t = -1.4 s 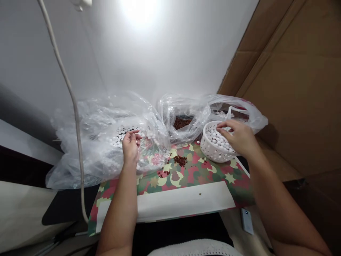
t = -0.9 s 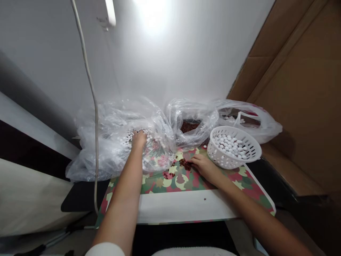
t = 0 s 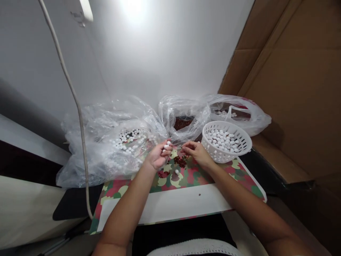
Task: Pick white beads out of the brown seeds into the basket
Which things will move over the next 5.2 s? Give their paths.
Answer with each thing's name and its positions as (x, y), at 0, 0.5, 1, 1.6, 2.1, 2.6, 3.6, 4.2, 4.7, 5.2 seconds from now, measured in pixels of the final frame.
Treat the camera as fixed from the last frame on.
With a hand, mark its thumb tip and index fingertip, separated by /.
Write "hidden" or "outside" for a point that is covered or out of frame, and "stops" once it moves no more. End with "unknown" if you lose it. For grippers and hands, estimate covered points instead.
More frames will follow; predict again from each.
handful of white beads: (167, 146) (174, 152) (175, 152) (177, 152) (176, 153) (174, 151) (175, 150) (175, 152) (175, 153) (175, 155)
left hand: (166, 142)/(167, 140) (177, 147)/(178, 146) (179, 147)/(177, 149) (179, 148)/(176, 152) (176, 144)/(178, 150) (179, 147)/(179, 148) (180, 149)/(178, 149) (181, 149)/(179, 152) (182, 150)/(179, 153) (180, 147)/(179, 150)
right hand: (182, 148)/(182, 149) (184, 148)/(183, 145) (183, 150)/(182, 148) (181, 152)/(181, 152) (184, 151)/(182, 147) (185, 156)/(188, 158) (185, 150)/(184, 152) (182, 152)/(183, 153) (182, 151)/(185, 152) (186, 150)/(187, 150)

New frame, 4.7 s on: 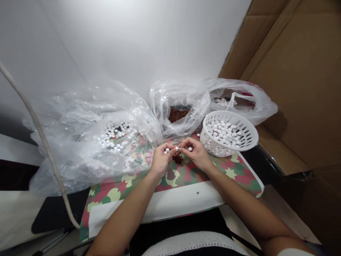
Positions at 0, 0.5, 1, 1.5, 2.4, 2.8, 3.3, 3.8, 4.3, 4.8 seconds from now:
handful of white beads: (170, 150) (170, 153) (170, 149) (177, 149) (179, 146) (178, 148) stops

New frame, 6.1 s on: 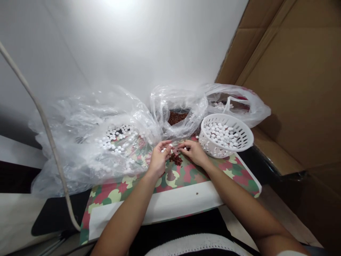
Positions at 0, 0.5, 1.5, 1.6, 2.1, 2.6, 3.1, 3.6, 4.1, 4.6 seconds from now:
handful of white beads: (177, 149) (179, 147) (182, 147) (180, 148) (187, 150) (186, 152) (187, 148) stops
left hand: (174, 145)/(171, 143) (175, 146)/(172, 145) (178, 148)/(175, 149) (178, 147)/(173, 149) (174, 147)/(170, 146) (176, 147)/(175, 146) stops

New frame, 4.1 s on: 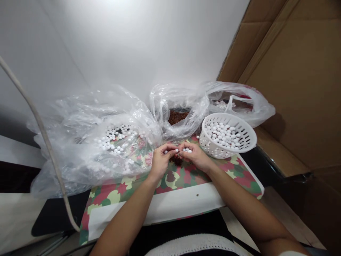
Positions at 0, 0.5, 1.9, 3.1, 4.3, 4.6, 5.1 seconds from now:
white plastic basket: (228, 135) (228, 135) (228, 135) (238, 133) (242, 134) stops
handful of white beads: (187, 150) (187, 150) (204, 139) hidden hidden hidden hidden
right hand: (180, 153)/(181, 153) (179, 153)/(180, 153) (197, 139)/(193, 135) (211, 149)/(206, 146) (184, 157)/(184, 158) (178, 156)/(178, 154) (176, 157)/(176, 157)

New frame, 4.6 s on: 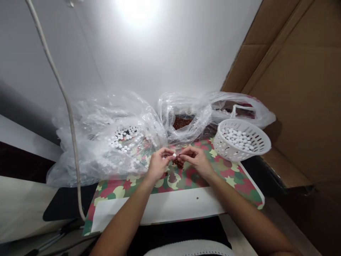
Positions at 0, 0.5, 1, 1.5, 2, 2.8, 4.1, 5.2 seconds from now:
left hand: (175, 156)/(173, 154) (177, 154)/(176, 155) (178, 154)/(175, 154) (169, 149)/(170, 157) (175, 155)/(174, 157) (178, 156)/(176, 155) stops
right hand: (181, 156)/(181, 155) (179, 157)/(179, 157) (179, 157)/(177, 154) (184, 159)/(184, 161) (183, 164)/(184, 164) (183, 158)/(180, 156) (180, 158)/(180, 159) (185, 158)/(183, 157)

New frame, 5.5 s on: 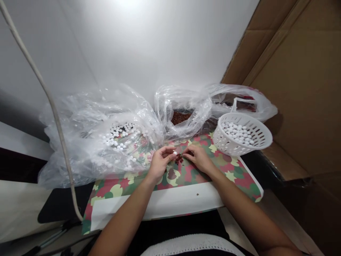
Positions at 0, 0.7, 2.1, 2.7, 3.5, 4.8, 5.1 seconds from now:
few white beads: (175, 153) (184, 154) hidden hidden hidden hidden hidden
handful of white beads: hidden hidden hidden (122, 129) (165, 152) (169, 150) (170, 151)
left hand: (178, 153)/(175, 150) (180, 155)/(177, 155) (135, 124)/(135, 122) (124, 126)/(124, 126) (170, 144)/(169, 146) (176, 148)/(175, 148) (178, 148)/(176, 151)
right hand: (182, 155)/(183, 155) (179, 156)/(180, 156) (210, 151)/(205, 150) (183, 157)/(182, 156) (183, 154)/(183, 154) (180, 152)/(180, 151) (180, 152)/(179, 152)

